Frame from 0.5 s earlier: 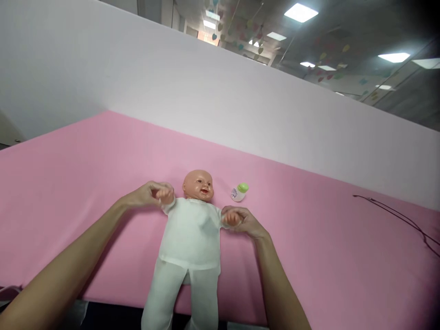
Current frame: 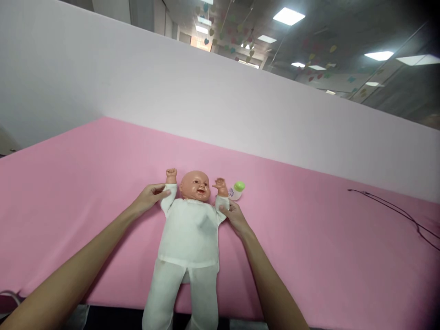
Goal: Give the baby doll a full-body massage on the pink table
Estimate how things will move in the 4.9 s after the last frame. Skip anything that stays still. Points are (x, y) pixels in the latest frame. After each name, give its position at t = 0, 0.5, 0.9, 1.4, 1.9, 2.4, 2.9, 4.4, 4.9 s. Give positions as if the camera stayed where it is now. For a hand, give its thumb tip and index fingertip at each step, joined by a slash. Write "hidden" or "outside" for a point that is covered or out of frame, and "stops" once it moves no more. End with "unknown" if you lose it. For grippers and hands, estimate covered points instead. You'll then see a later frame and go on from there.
left hand: (172, 193)/(171, 198) (164, 209)/(170, 204) (171, 208)/(177, 202) (168, 198)/(170, 197) (172, 194)/(173, 198) (164, 212)/(169, 207) (171, 188)/(175, 186) (164, 221)/(168, 216) (171, 201)/(175, 198)
right hand: (219, 206)/(217, 204) (220, 218)/(219, 213) (219, 216)/(217, 210) (219, 216)/(218, 211) (222, 209)/(218, 204) (220, 222)/(219, 219) (221, 202)/(216, 203) (217, 227)/(218, 226) (217, 218)/(214, 206)

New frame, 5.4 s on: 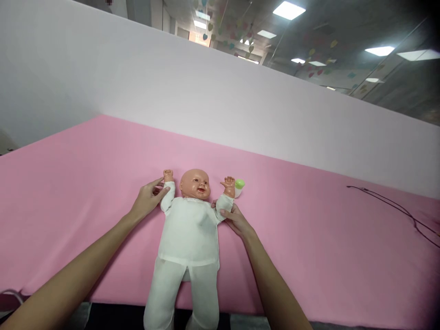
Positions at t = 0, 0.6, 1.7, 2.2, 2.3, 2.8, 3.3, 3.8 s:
left hand: (171, 187)/(168, 179) (166, 188)/(162, 181) (170, 194)/(179, 190) (229, 176)/(238, 181) (229, 174)/(239, 182) (234, 187)/(253, 196) (170, 205)/(200, 187) (197, 223)/(190, 199)

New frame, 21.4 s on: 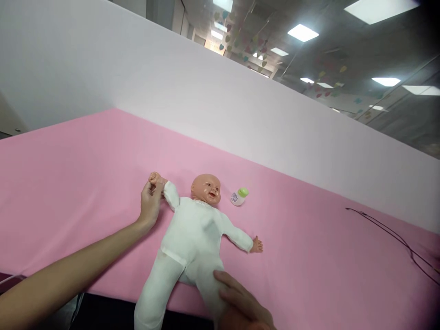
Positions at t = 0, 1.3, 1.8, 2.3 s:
left hand: (164, 180)/(162, 188) (169, 183)/(162, 191) (191, 220)/(192, 215) (167, 181)/(166, 190)

